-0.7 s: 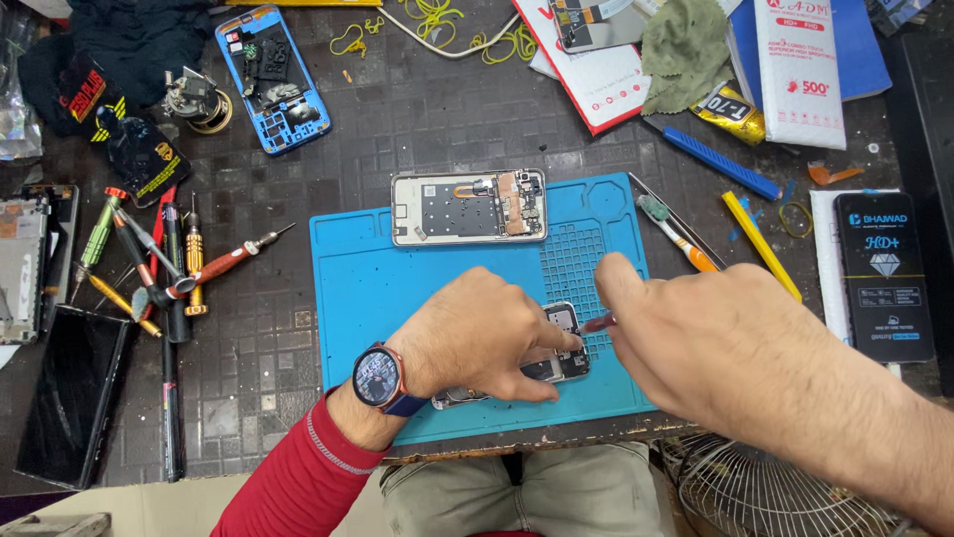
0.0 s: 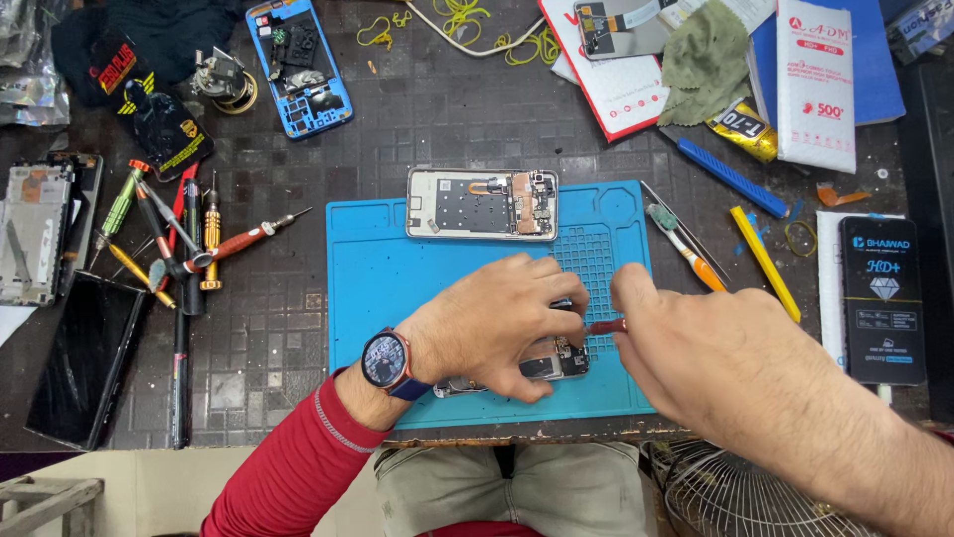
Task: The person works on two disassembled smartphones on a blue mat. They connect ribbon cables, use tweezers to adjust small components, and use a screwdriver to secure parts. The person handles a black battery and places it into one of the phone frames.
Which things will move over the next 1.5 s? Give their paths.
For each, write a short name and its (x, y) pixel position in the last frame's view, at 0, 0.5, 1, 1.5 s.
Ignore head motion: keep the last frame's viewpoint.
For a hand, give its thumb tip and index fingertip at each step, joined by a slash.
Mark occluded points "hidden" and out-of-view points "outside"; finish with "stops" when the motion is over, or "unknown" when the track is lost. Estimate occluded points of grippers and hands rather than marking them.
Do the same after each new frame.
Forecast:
left hand: (541, 392)/(568, 344) (535, 384)/(583, 307) (532, 387)/(570, 318) (533, 391)/(566, 323)

